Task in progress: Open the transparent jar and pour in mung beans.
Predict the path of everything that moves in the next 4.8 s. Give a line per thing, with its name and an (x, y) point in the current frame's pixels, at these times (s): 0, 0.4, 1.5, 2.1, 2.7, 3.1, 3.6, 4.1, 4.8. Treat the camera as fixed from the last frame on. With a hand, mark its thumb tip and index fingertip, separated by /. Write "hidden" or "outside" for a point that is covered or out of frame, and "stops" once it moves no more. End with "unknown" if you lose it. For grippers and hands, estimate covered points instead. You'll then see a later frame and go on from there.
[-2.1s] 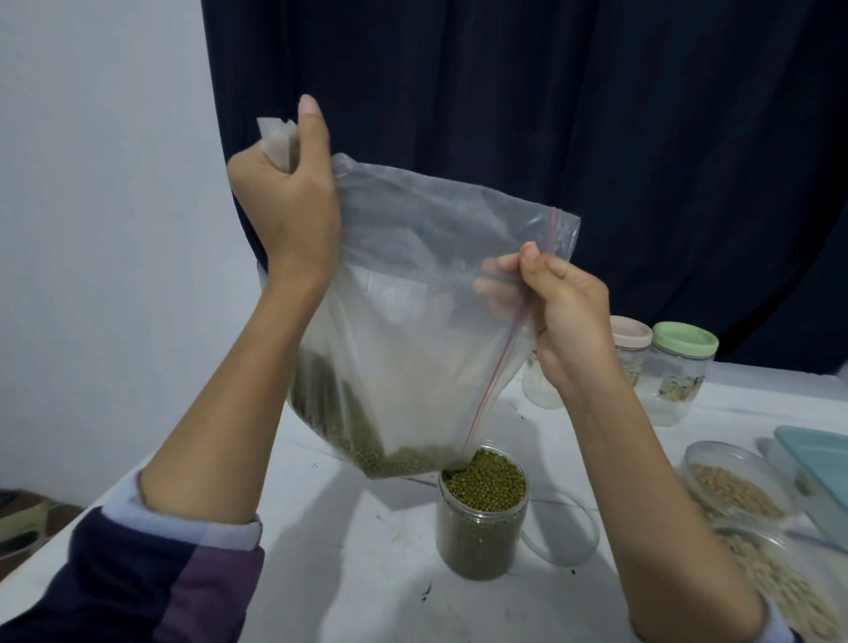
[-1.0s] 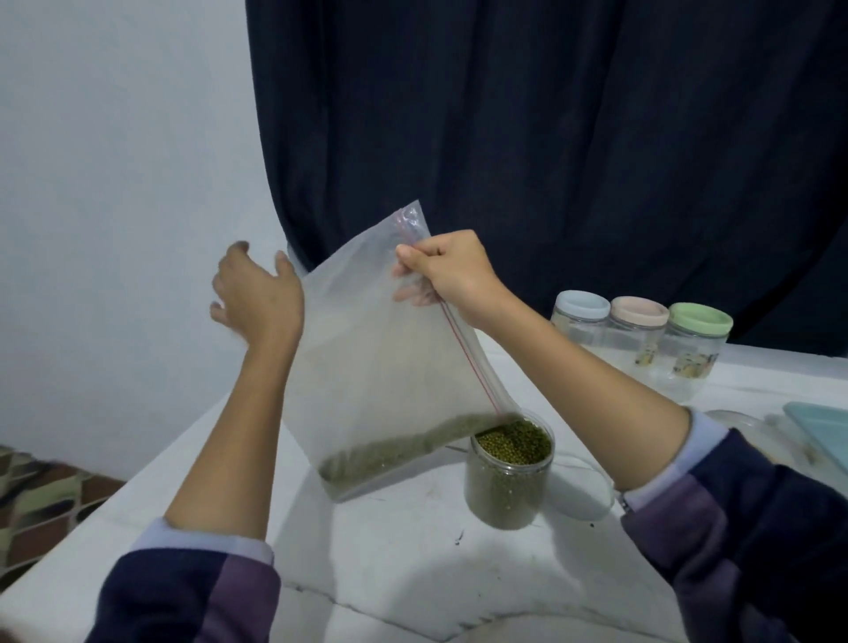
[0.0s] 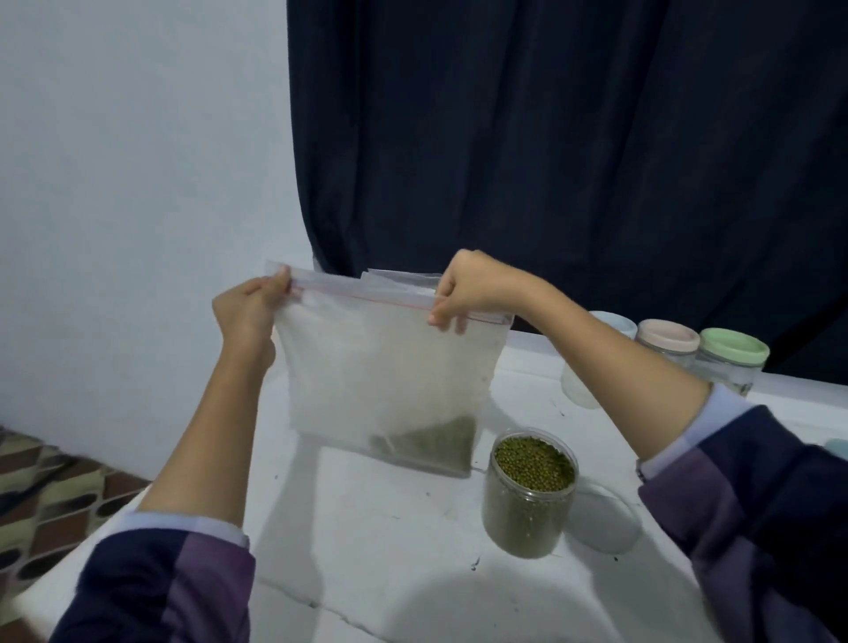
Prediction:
clear zip bag of mung beans: (387, 371) (381, 401) (370, 398) stops
wide clear jar of mung beans: (529, 496) (529, 496) (528, 492) (526, 496) (528, 497) (525, 497) (532, 496) (612, 506) (686, 504)
clear round lid: (603, 516) (603, 516) (559, 421) (532, 460) (533, 461) (525, 452) (531, 459) (611, 463) (696, 476)
left hand: (290, 273)/(288, 290) (268, 320)/(256, 328) (502, 404)/(529, 427) (518, 447)/(530, 435) (484, 432)/(523, 447) (488, 436)/(510, 443) (493, 425)/(521, 436) (576, 448)/(589, 458) (622, 438)/(644, 445)
right hand: (426, 326)/(439, 331) (411, 342)/(426, 346) (571, 413)/(589, 419) (561, 475)/(534, 433) (523, 485)/(521, 420) (488, 428)/(551, 440) (509, 483)/(493, 416) (583, 477)/(580, 423) (716, 367)/(741, 346)

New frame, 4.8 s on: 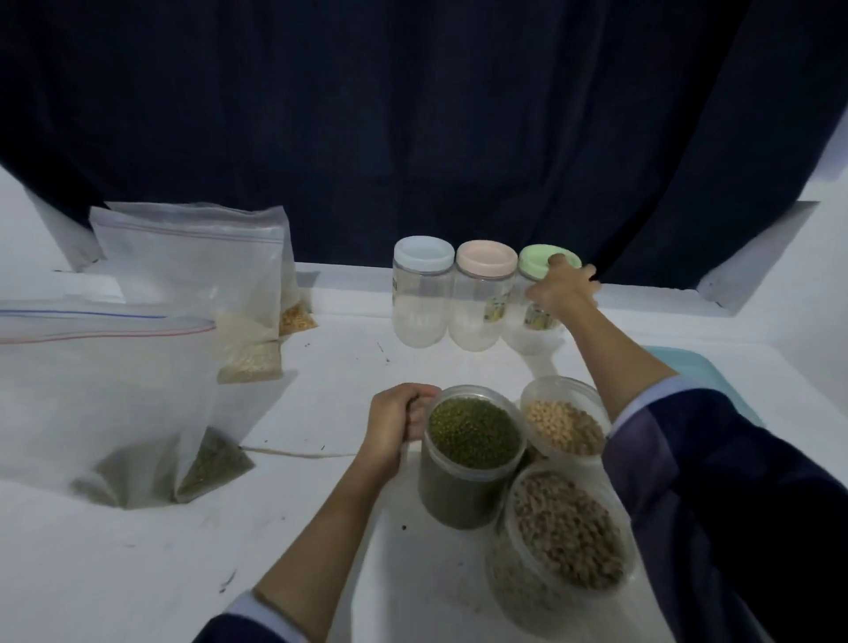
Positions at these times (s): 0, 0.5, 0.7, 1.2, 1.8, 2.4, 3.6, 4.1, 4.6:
clear zip bag of mung beans: (95, 402) (95, 402) (95, 402) (95, 402) (95, 402) (95, 402) (95, 402) (95, 402) (108, 364)
tall transparent jar with label: (537, 309) (527, 344) (453, 355) (276, 467) (238, 493) (244, 496) (222, 483) (229, 493) (229, 493)
green jar lid: (547, 261) (533, 286) (451, 301) (229, 407) (153, 445) (188, 444) (331, 484) stops
left hand: (418, 390)/(440, 394) (381, 384)/(398, 382) (395, 384)/(373, 358) (298, 469)/(237, 388) (223, 531)/(194, 419) (222, 533)/(188, 416) (189, 559)/(163, 438) outside outside
right hand: (528, 290)/(555, 263) (504, 300)/(544, 293) (415, 331)/(452, 315) (183, 464)/(257, 359) (169, 506)/(241, 360) (268, 427)/(292, 389) (338, 468)/(375, 430) (199, 236)/(213, 232) outside

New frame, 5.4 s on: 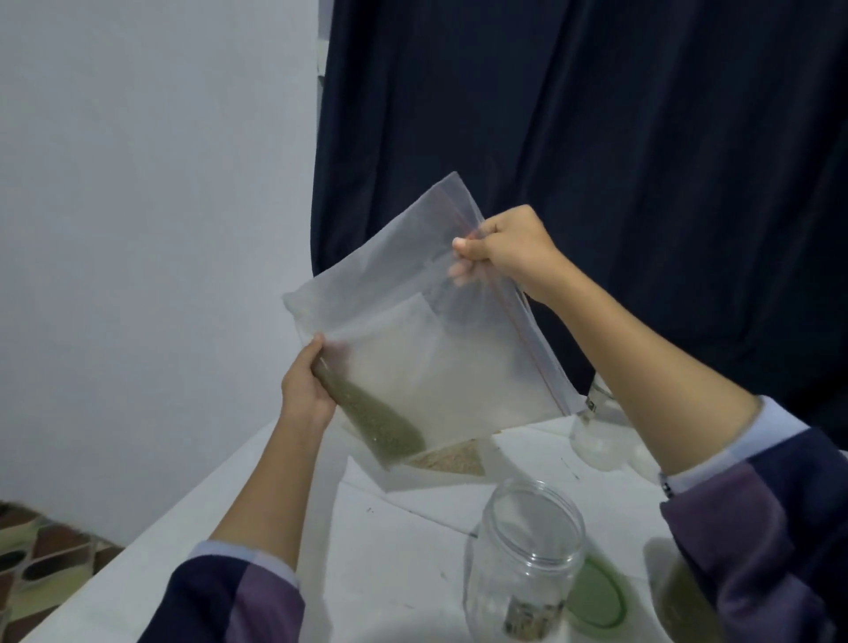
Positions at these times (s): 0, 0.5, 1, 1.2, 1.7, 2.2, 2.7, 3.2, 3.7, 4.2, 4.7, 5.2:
clear zip bag of mung beans: (424, 331) (446, 309) (478, 312) (491, 318) (482, 346) (503, 342) (507, 341) (500, 341) (506, 342) (497, 340) (488, 346) (488, 344)
left hand: (327, 334)/(334, 334) (331, 257)/(334, 264) (326, 232)/(323, 233) (320, 225)/(322, 235) (308, 217)/(313, 231) (339, 198)/(342, 219) (347, 189)/(342, 217) (343, 198)/(338, 194) (354, 194)/(351, 200) (338, 198)/(339, 204) stops
right hand: (457, 241)/(462, 259) (532, 241)/(545, 259) (579, 240)/(572, 267) (599, 246)/(585, 280) (599, 291)/(600, 313) (625, 301)/(627, 326) (631, 304)/(621, 321) (630, 309)/(620, 320) (635, 305)/(624, 313) (626, 299)/(621, 310) (618, 299)/(610, 307) (617, 302)/(610, 315)

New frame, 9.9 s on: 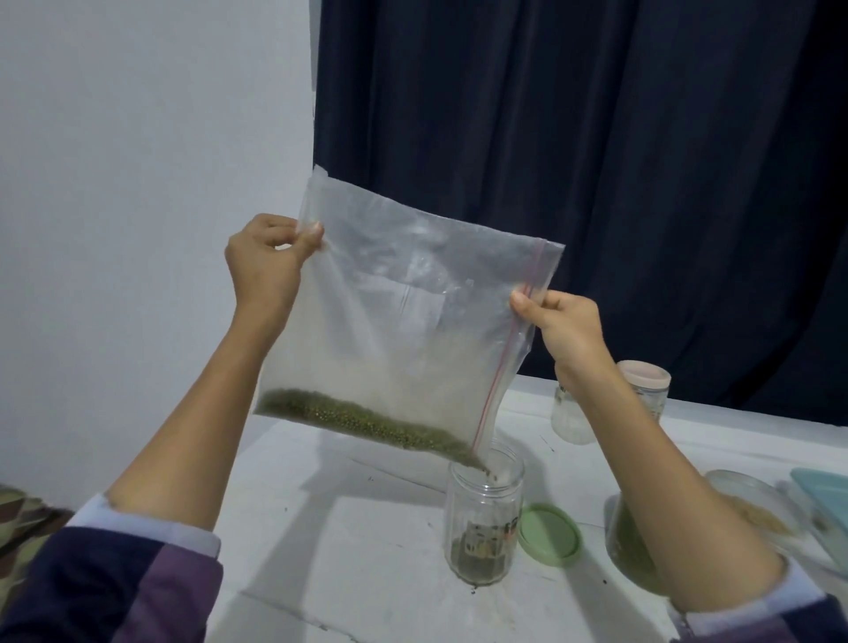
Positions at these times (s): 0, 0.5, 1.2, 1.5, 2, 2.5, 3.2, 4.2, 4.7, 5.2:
right hand: (516, 291)/(511, 298) (519, 289)/(514, 298) (516, 288)/(511, 300) (511, 289)/(508, 310) (515, 289)/(513, 308) (516, 291)/(515, 312) (524, 295)/(529, 320) (525, 295)/(527, 319) stops

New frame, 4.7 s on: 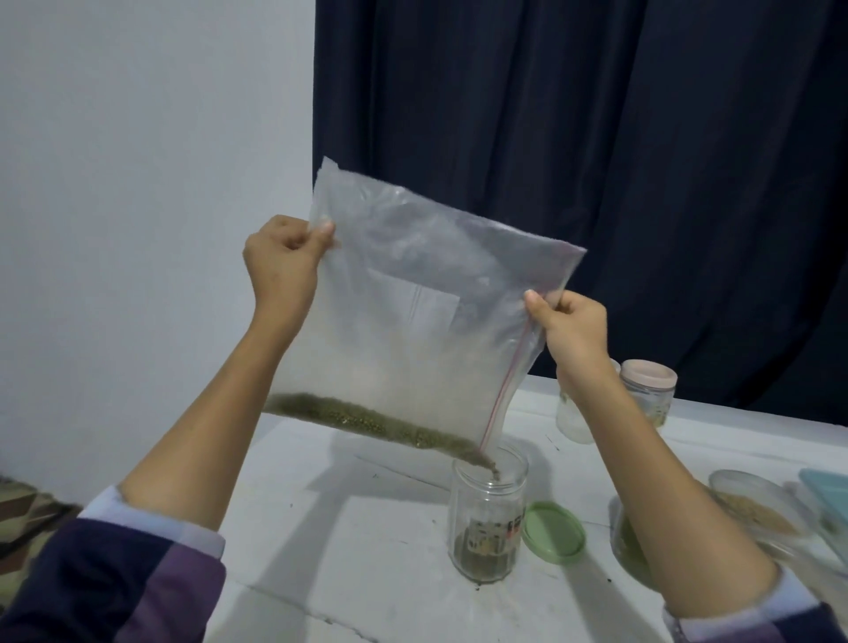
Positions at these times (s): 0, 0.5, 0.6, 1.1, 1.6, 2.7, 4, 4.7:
clear zip bag of mung beans: (412, 316) (409, 321) (412, 317) (413, 322) (424, 322) (427, 327) (424, 320) (415, 324)
right hand: (526, 292)/(524, 316) (525, 293)/(525, 317) (528, 290)/(530, 313) (528, 296)/(528, 322) (539, 299)/(549, 326) (543, 304)/(557, 332) (545, 297)/(554, 322) (535, 291)/(545, 319)

